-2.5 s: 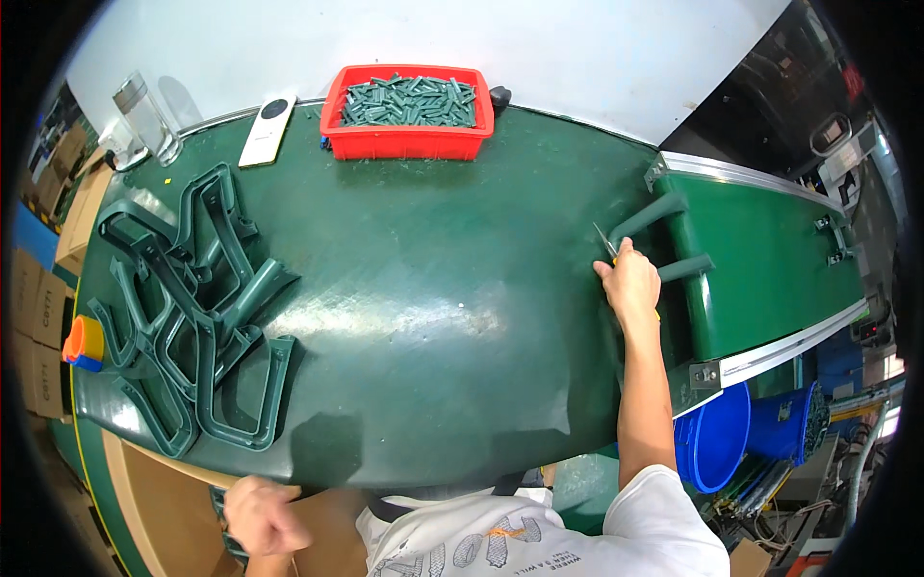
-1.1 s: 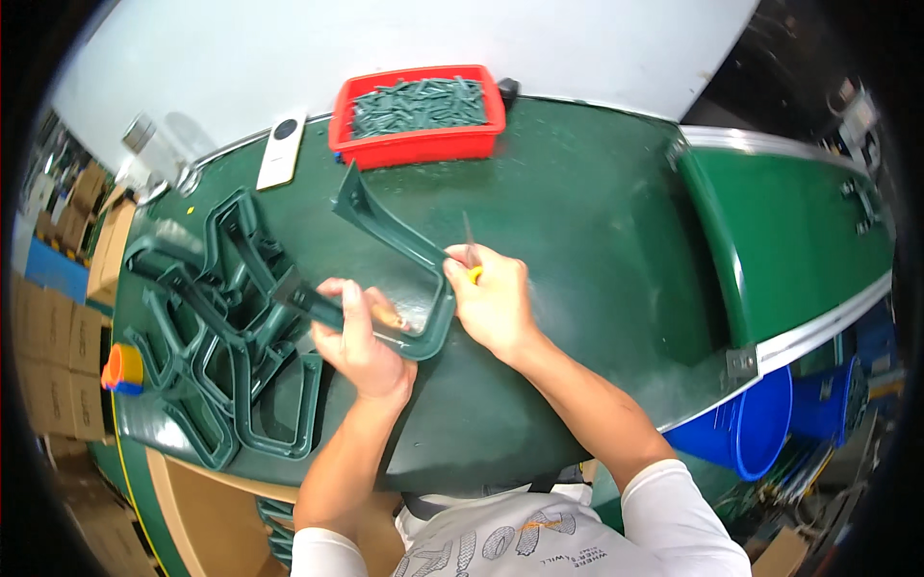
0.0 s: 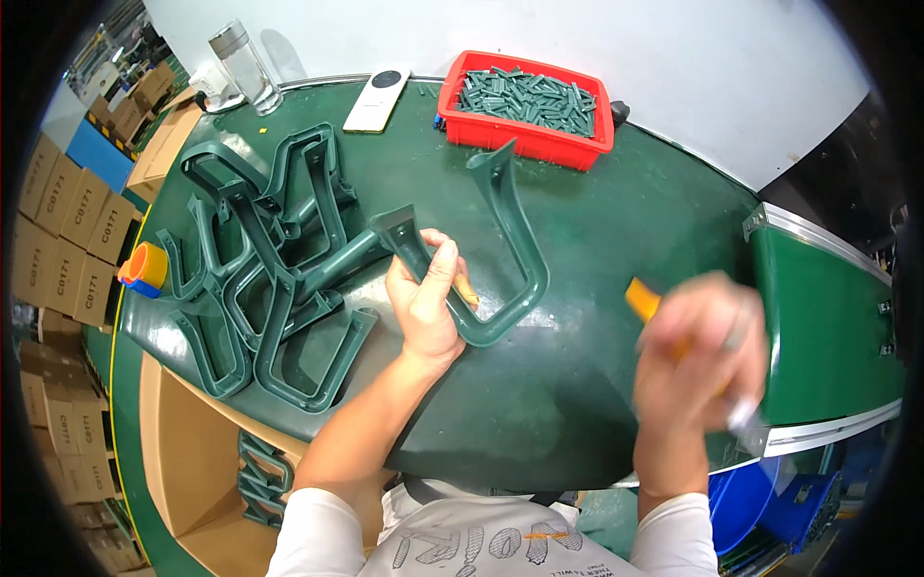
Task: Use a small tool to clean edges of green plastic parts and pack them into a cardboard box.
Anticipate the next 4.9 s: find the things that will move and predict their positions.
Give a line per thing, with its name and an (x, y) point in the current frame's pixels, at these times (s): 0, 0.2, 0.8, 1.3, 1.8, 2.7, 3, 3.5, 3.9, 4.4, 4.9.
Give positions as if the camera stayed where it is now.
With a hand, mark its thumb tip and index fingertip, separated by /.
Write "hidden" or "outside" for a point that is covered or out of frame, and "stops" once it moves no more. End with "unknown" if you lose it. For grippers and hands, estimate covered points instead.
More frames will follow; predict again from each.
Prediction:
yellow utility knife: (667, 320) (621, 220) (559, 361) (581, 317) (584, 321) (580, 331) (579, 333) (579, 331) (585, 320) (582, 330) (554, 360)
green U-shaped plastic part: (514, 314) (519, 328) (505, 270) (466, 185) (472, 189) (344, 207) (347, 208) (356, 208) (391, 222) (384, 208) (366, 193)
left hand: (447, 241)/(447, 240) (446, 239)/(459, 237) (492, 272)/(490, 242) (514, 297)/(510, 275) (518, 306)/(513, 285) (503, 315)/(493, 279) (505, 322)/(497, 284) (511, 331)/(501, 288) (526, 357)/(523, 314) (519, 344)/(518, 302) (507, 307)/(494, 265)
right hand: (700, 308)/(672, 278) (577, 198)/(587, 188) (552, 299)/(526, 302) (552, 310)/(564, 303) (550, 310)/(567, 305) (554, 325)/(560, 324) (551, 327)/(558, 325) (550, 325)/(560, 323) (556, 312)/(565, 313) (561, 323)/(565, 351) (519, 367)/(531, 367)

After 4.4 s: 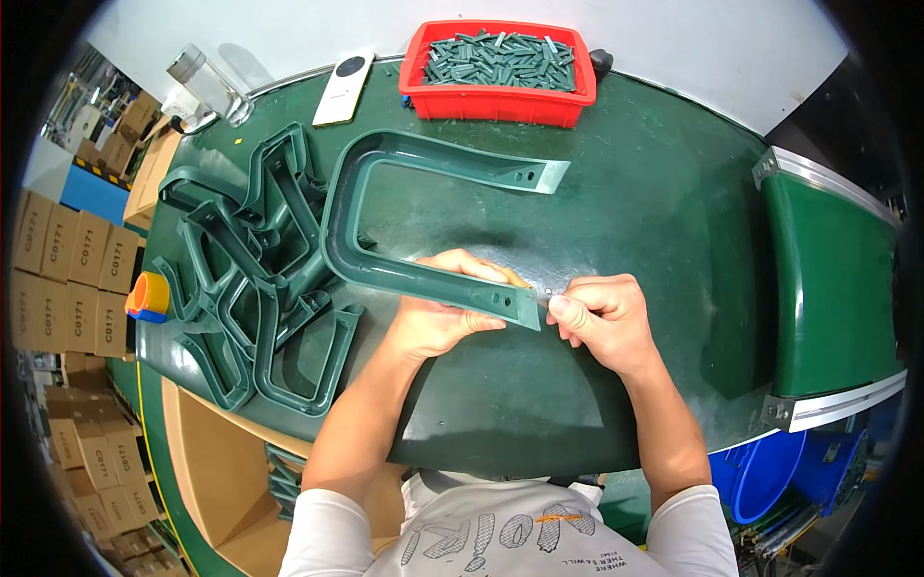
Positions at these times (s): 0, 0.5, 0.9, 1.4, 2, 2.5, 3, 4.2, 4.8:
yellow utility knife: (575, 306) (549, 340) (575, 292) (577, 289) (616, 264) (620, 262) (630, 292) stops
green U-shaped plastic part: (342, 205) (320, 193) (340, 193) (344, 194) (368, 196) (375, 203) (381, 202) (402, 186) (356, 207)
left hand: (506, 329)/(500, 283) (485, 291)/(470, 245) (498, 297)/(490, 252) (498, 299)/(491, 256) (507, 354)/(515, 304) (507, 371)/(524, 316) (506, 379)/(521, 322) (419, 295)/(467, 258) (373, 296)/(424, 261)
right hand: (549, 301)/(561, 330) (511, 352)/(525, 350) (546, 299)/(560, 278) (551, 291)/(563, 276) (590, 250)/(593, 244) (596, 245)/(601, 241) (636, 227)/(609, 253) (637, 226)/(613, 242) (634, 219)/(613, 228)

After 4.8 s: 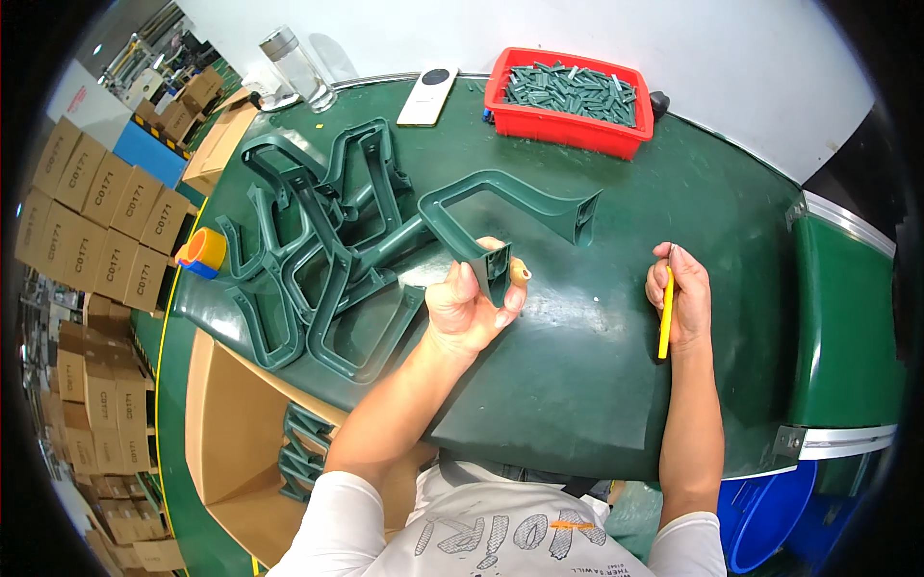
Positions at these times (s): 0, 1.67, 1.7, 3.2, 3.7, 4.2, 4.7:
yellow utility knife: (667, 306) (589, 329) (584, 333) (675, 327) (631, 309) (613, 335) (628, 315)
green U-shaped plastic part: (456, 189) (487, 227) (478, 228) (393, 482) (324, 469) hidden hidden
green U-shaped plastic part: (335, 362) (335, 362) (335, 362) (335, 362) (346, 362) (443, 358) (569, 320)
left hand: (454, 269)/(501, 249) (518, 276)/(522, 295) (517, 279)/(519, 298) (349, 480)/(349, 477) (333, 309)/(317, 289) (400, 275)/(405, 269) (520, 249)/(520, 241)
right hand: (678, 246)/(659, 252) (581, 332)/(583, 322) (582, 333)/(584, 323) (662, 269)/(654, 260) (610, 293)/(607, 268) (571, 340)/(570, 305) (591, 298)/(604, 271)

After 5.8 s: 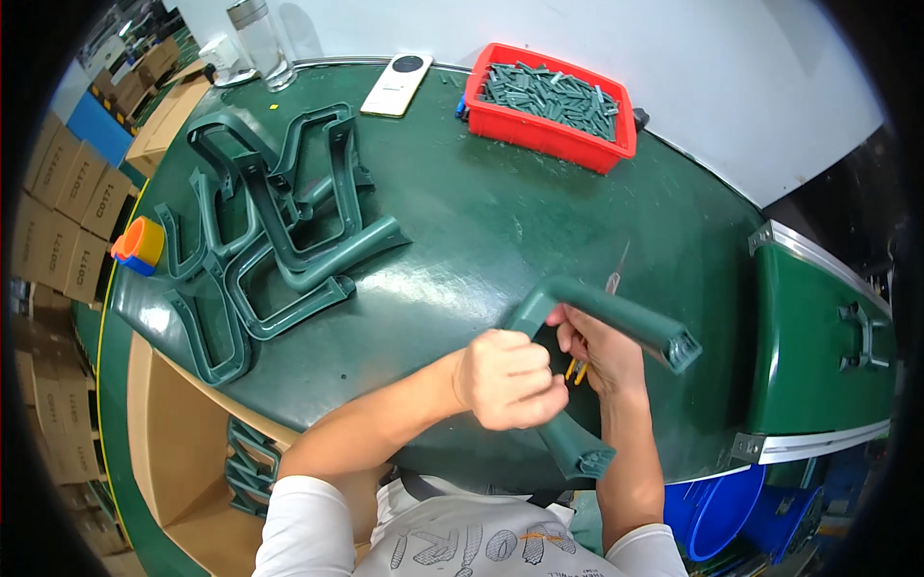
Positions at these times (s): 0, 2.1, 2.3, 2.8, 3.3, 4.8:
yellow utility knife: (595, 325) (593, 305) (583, 320) (581, 324) (594, 320) (612, 313)
green U-shaped plastic part: (528, 317) (481, 234) (439, 205) (422, 192) (379, 172) (373, 201)
left hand: (550, 387)/(549, 384) (534, 313)/(530, 276) (537, 315)/(528, 281) (523, 315)/(525, 284) (528, 322)/(517, 276) (527, 355)/(536, 306)
right hand: (567, 302)/(558, 317) (579, 306)/(583, 293) (567, 318)/(579, 313) (562, 319)/(579, 315) (575, 314)/(584, 316) (603, 299)/(592, 300)

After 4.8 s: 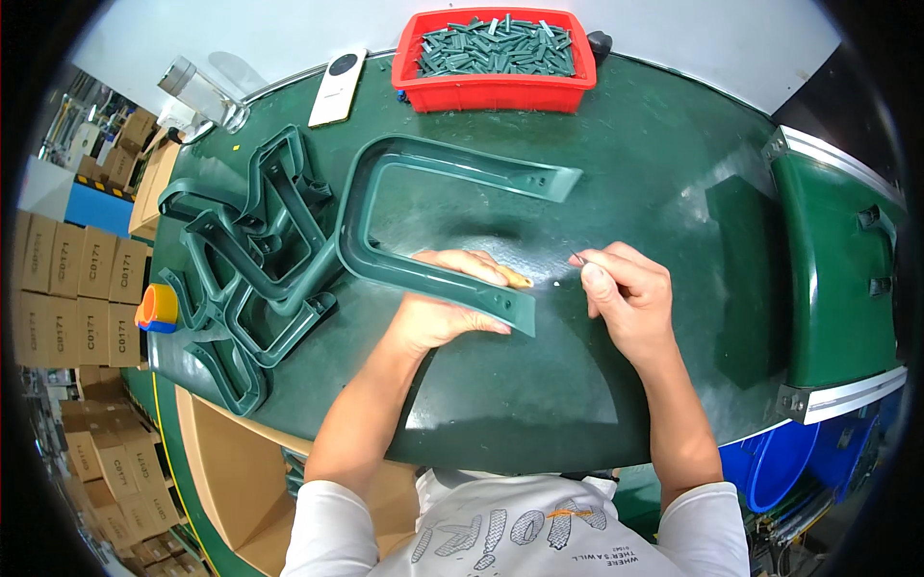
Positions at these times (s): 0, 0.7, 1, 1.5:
yellow utility knife: (601, 277) (564, 326) (527, 375) (620, 255)
green U-shaped plastic part: (357, 205) (350, 195) (350, 186) (380, 190)
left hand: (508, 342)/(506, 288) (497, 332)/(489, 272) (485, 298)/(472, 251) (506, 350)/(506, 293)
right hand: (584, 265)/(577, 265) (544, 316)/(567, 352) (509, 375)/(540, 376) (595, 248)/(604, 234)

